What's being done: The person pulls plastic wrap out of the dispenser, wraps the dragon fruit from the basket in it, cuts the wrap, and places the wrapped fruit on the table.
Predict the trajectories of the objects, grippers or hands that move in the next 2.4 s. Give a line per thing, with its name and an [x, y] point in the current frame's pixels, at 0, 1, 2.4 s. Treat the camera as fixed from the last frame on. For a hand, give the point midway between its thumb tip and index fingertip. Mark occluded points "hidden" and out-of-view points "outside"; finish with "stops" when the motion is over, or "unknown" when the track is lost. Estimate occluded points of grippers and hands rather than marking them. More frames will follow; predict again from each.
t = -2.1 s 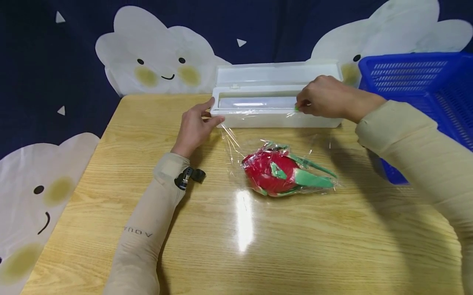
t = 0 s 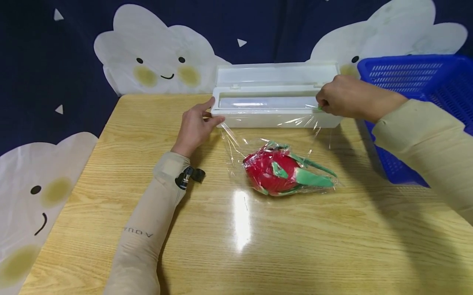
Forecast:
right hand: [325, 109] [337, 105] [343, 102]

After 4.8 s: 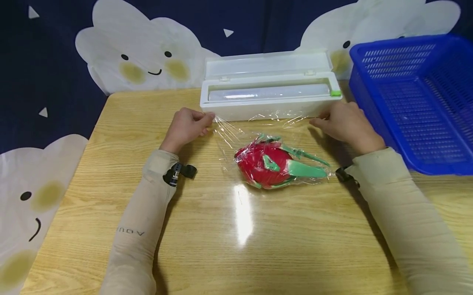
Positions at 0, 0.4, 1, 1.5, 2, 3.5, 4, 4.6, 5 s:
left hand: [216, 119] [216, 121] [218, 119] [222, 121] [222, 114] [219, 111] [219, 115] [227, 115] [234, 118]
right hand: [316, 123] [314, 123] [317, 125] [322, 122] [319, 121] [312, 105] [310, 107] [308, 111] [303, 117]

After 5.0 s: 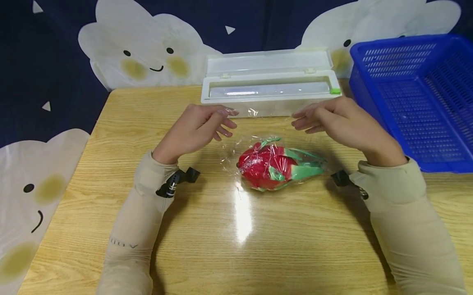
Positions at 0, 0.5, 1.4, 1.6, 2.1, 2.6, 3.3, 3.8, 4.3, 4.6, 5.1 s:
clear plastic wrap sheet: [271, 150] [271, 158] [268, 164] [267, 164] [268, 165] [272, 165] [276, 161] [275, 159] [274, 157] stops
left hand: [235, 114] [240, 120] [250, 130] [252, 132] [258, 140] [272, 156] [277, 166] [275, 160] [269, 153] [265, 151] [262, 151]
right hand: [303, 114] [298, 132] [284, 164] [281, 168] [280, 168] [279, 161] [279, 156] [280, 153] [282, 147] [286, 139] [285, 138]

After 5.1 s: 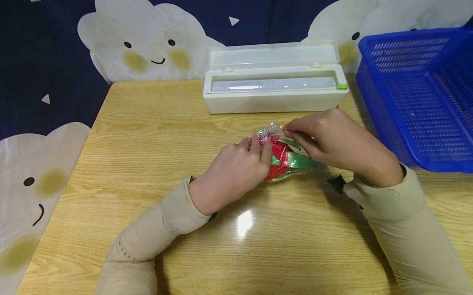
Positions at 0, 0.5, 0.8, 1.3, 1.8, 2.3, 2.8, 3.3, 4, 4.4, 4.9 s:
left hand: [266, 148] [263, 149] [264, 147] [273, 150] [274, 157] [270, 148] [266, 148] [273, 154] [271, 157] stops
right hand: [289, 135] [290, 155] [288, 162] [283, 163] [284, 154] [275, 149] [270, 152] [272, 155] [278, 151] [274, 150] [279, 159]

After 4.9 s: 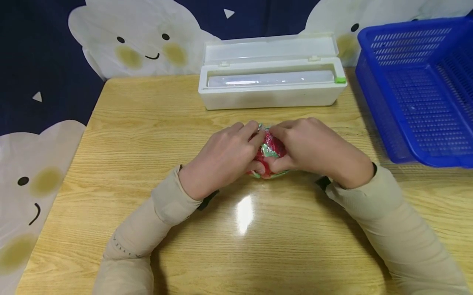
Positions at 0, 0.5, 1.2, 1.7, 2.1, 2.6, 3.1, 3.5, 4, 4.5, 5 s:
left hand: [266, 154] [267, 148] [265, 148] [265, 147] [258, 144] [253, 148] [246, 160] [243, 159] [242, 151] [241, 150] [237, 150]
right hand: [275, 156] [274, 156] [270, 144] [268, 148] [268, 147] [270, 146] [293, 149] [298, 152] [302, 153] [306, 156] [306, 159]

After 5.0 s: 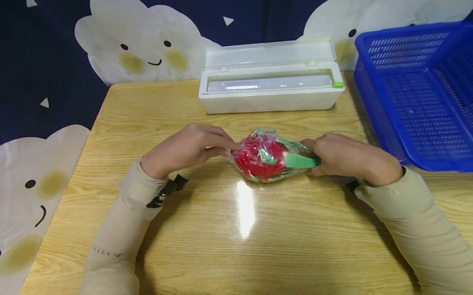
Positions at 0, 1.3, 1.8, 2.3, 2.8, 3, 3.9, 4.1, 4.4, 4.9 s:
left hand: [235, 153] [239, 144] [240, 150] [236, 155] [234, 155] [234, 150] [238, 149] [240, 151] [243, 148] [236, 139]
right hand: [304, 162] [308, 166] [307, 167] [302, 168] [303, 158] [303, 155] [302, 161] [302, 161] [304, 155] [303, 146]

